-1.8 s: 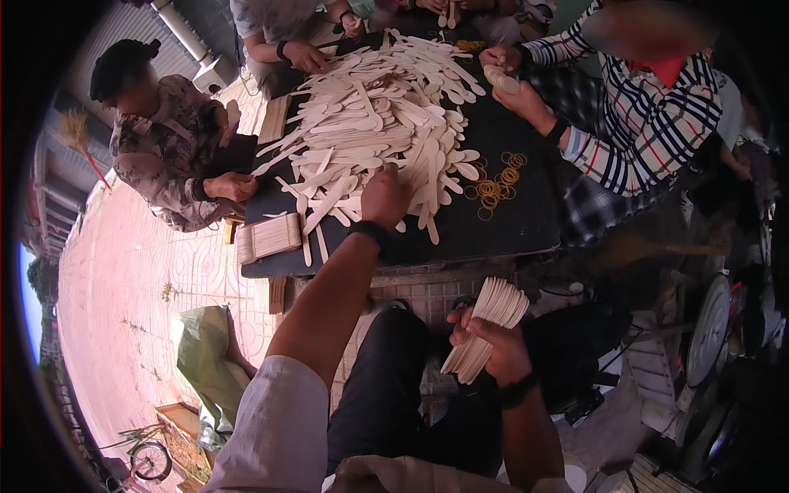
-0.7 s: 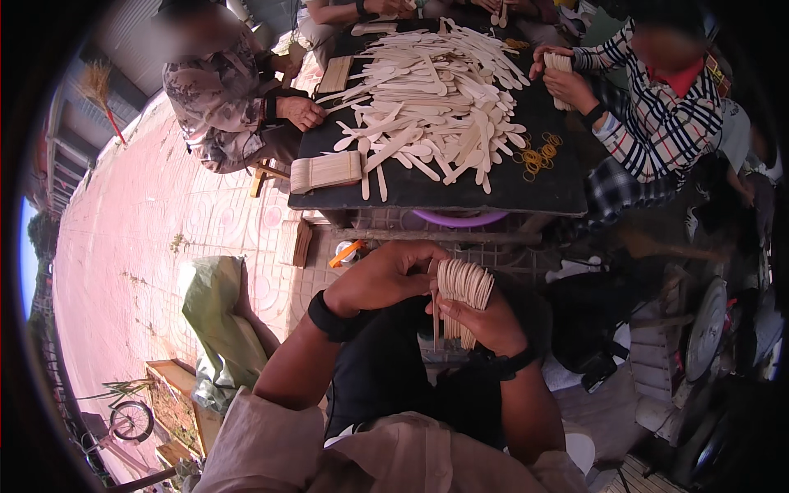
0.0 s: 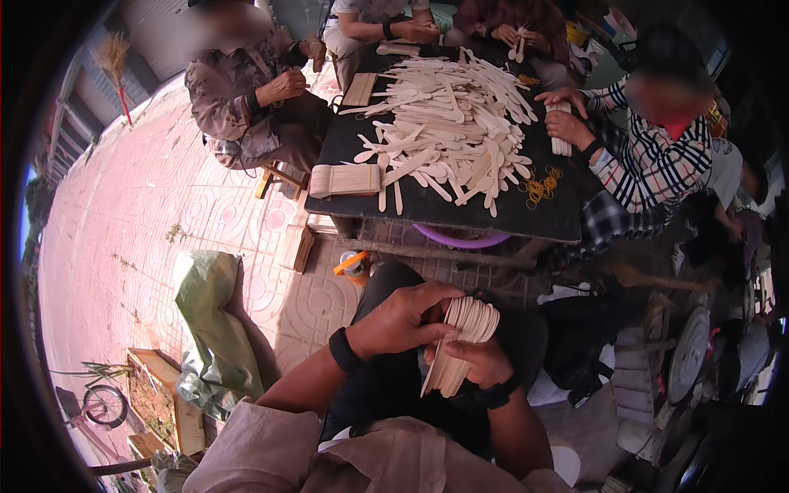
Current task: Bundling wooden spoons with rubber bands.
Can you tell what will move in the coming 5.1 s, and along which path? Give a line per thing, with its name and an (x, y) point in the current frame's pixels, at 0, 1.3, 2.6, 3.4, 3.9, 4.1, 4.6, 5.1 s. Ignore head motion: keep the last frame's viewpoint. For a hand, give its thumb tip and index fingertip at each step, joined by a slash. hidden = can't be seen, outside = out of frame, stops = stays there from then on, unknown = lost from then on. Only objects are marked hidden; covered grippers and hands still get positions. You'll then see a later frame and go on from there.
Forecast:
stack of wooden spoons: (461, 341) (514, 291) (516, 292) (504, 294) (504, 295) (505, 294) (514, 287) (515, 288)
wooden spoon: hidden (403, 171) (445, 197) (481, 289) (483, 296) (486, 297) hidden hidden
left hand: (458, 334)/(464, 292) (407, 175)/(405, 180) (430, 213)/(428, 218) (496, 273)/(495, 271) (500, 281)/(498, 262) (504, 281)/(502, 257) (478, 169)/(470, 158) (451, 164)/(447, 164)
right hand: (449, 347)/(439, 320) (508, 285)/(502, 282) (509, 287)/(505, 281) (493, 294)/(486, 274) (495, 295)/(487, 273) (497, 297)/(488, 277) (503, 289)/(500, 279) (505, 291)/(501, 280)

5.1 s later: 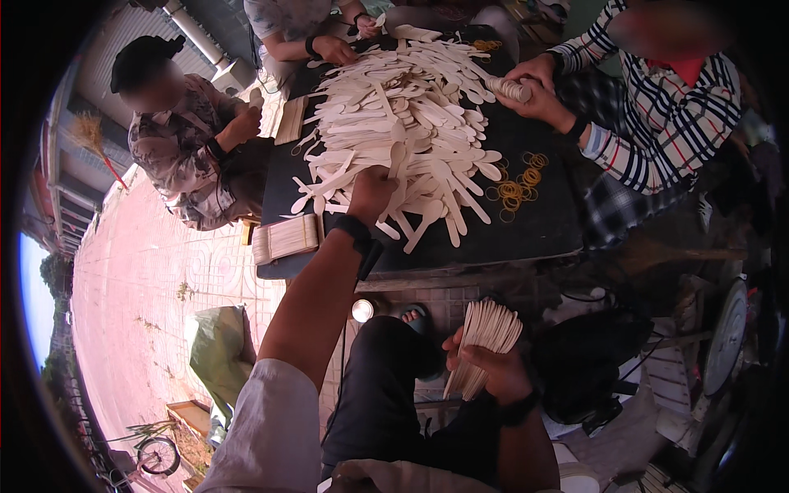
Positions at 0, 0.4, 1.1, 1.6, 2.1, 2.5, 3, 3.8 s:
small bunch of wooden spoons: (394, 166) (370, 170) (383, 159) (357, 152) (379, 158) hidden hidden (454, 189)
left hand: (401, 181)/(399, 181) (371, 185)/(376, 183) (398, 178)/(387, 176) (363, 164)/(363, 165) (379, 180)/(392, 171) (367, 163)/(375, 157) (377, 161)/(379, 158) (461, 198)/(456, 194)

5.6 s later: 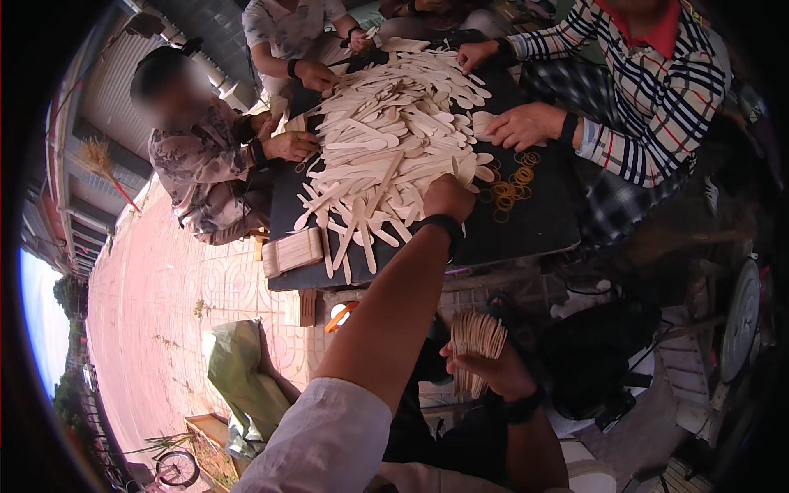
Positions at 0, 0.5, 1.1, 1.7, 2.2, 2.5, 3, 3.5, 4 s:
stack of wooden spoons: (476, 348) (472, 338) (473, 336) (475, 343) (474, 356) (476, 357) (475, 355) (479, 353) (444, 441)
small bunch of wooden spoons: (459, 176) (343, 169) (333, 168) (323, 167) (325, 166) (326, 164) (328, 163) (330, 174) (397, 367)
left hand: (473, 192)/(456, 189) (360, 167)/(365, 162) (360, 170)/(358, 163) (332, 158)/(339, 158) (357, 173)/(359, 166) (354, 170)/(354, 166) (337, 164)/(337, 166) (347, 172)/(341, 158) (413, 371)/(431, 344)
right hand: (460, 358)/(457, 328) (457, 351)/(452, 322) (458, 350)/(453, 326) (460, 357)/(456, 332) (459, 371)/(456, 342) (461, 371)/(458, 342) (460, 369)/(457, 339) (462, 365)/(460, 336) (428, 429)/(431, 405)

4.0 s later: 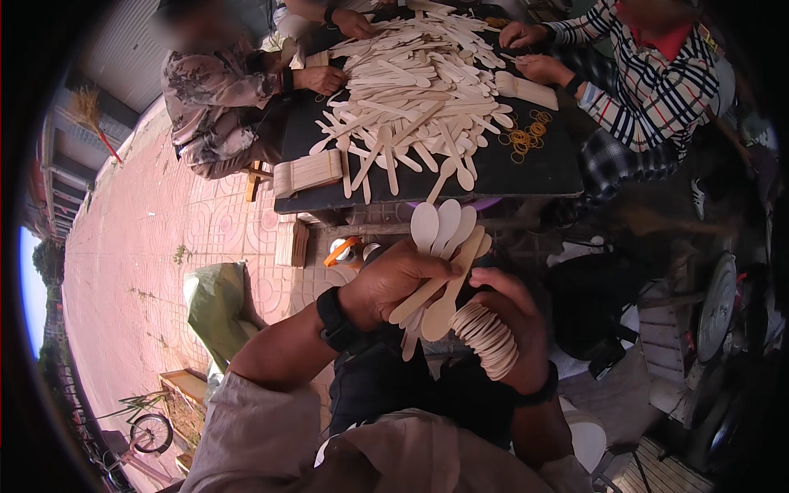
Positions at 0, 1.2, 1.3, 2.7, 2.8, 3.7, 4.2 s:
stack of wooden spoons: (487, 340) (455, 346) (455, 347) (452, 330) (446, 326) (437, 336) (427, 343)
small bunch of wooden spoons: (438, 265) (428, 331) (427, 332) (389, 346) (392, 355) (401, 373) (400, 379)
left hand: (458, 263)/(468, 244) (425, 342)/(429, 328) (425, 345)/(432, 328) (374, 308)/(408, 347) (384, 317)/(413, 356) (412, 349)/(433, 348) (408, 356)/(425, 349)
right hand: (468, 330)/(476, 300) (436, 346)/(444, 320) (435, 347)/(443, 320) (432, 337)/(440, 303) (429, 336)/(432, 304) (427, 352)/(425, 331) (426, 361)/(421, 339)

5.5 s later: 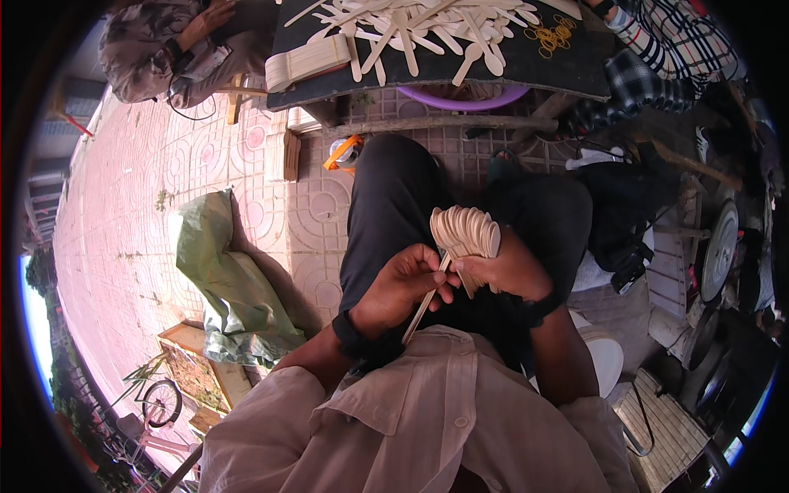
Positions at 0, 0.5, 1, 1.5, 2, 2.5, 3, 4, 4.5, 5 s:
stack of wooden spoons: (467, 243) (486, 239) (470, 243) (470, 238) (471, 246) (469, 271) (459, 282) (456, 305) (457, 301) (489, 252)
small bunch of wooden spoons: (429, 293) (431, 275) hidden hidden hidden hidden hidden hidden hidden hidden
left hand: (444, 274)/(443, 269) (445, 273)/(439, 267) (448, 231)/(448, 217) (452, 221)/(457, 197) (446, 226)/(453, 198) (461, 272)/(471, 206) (472, 271)/(484, 217) (484, 301)/(482, 262) (488, 287)/(489, 252) (471, 299)/(476, 290)
right hand: (461, 261)/(453, 238) (471, 249)/(467, 218) (457, 249)/(457, 222) (454, 242)/(452, 216) (463, 243)/(460, 216) (461, 282)/(444, 251) (445, 300)/(428, 275) (433, 320)/(422, 308) (439, 303)/(426, 291) (485, 239)/(464, 228)

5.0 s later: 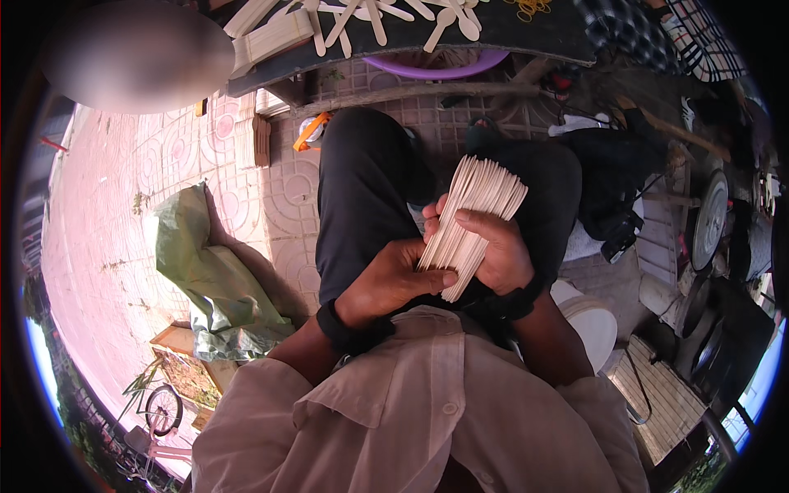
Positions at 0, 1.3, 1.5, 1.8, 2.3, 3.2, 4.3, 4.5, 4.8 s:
stack of wooden spoons: (472, 227) (463, 211) (463, 207) (461, 201) (481, 181) (475, 165) (472, 84) (466, 79) (479, 90)
left hand: (456, 278)/(461, 267) (454, 269)/(457, 244) (453, 269)/(457, 247) (452, 261)/(456, 242) (431, 208)/(450, 225) (457, 146)/(469, 110) (462, 53)/(473, 27) (421, 10)/(424, 1) (358, 8)/outside
right hand: (467, 213)/(444, 202) (461, 194)/(444, 181) (462, 188)/(445, 178) (463, 176)/(443, 169) (486, 155)/(468, 153) (473, 154)/(447, 137) (467, 67)/(446, 59) (459, 65)/(434, 61) (472, 80)/(448, 76)

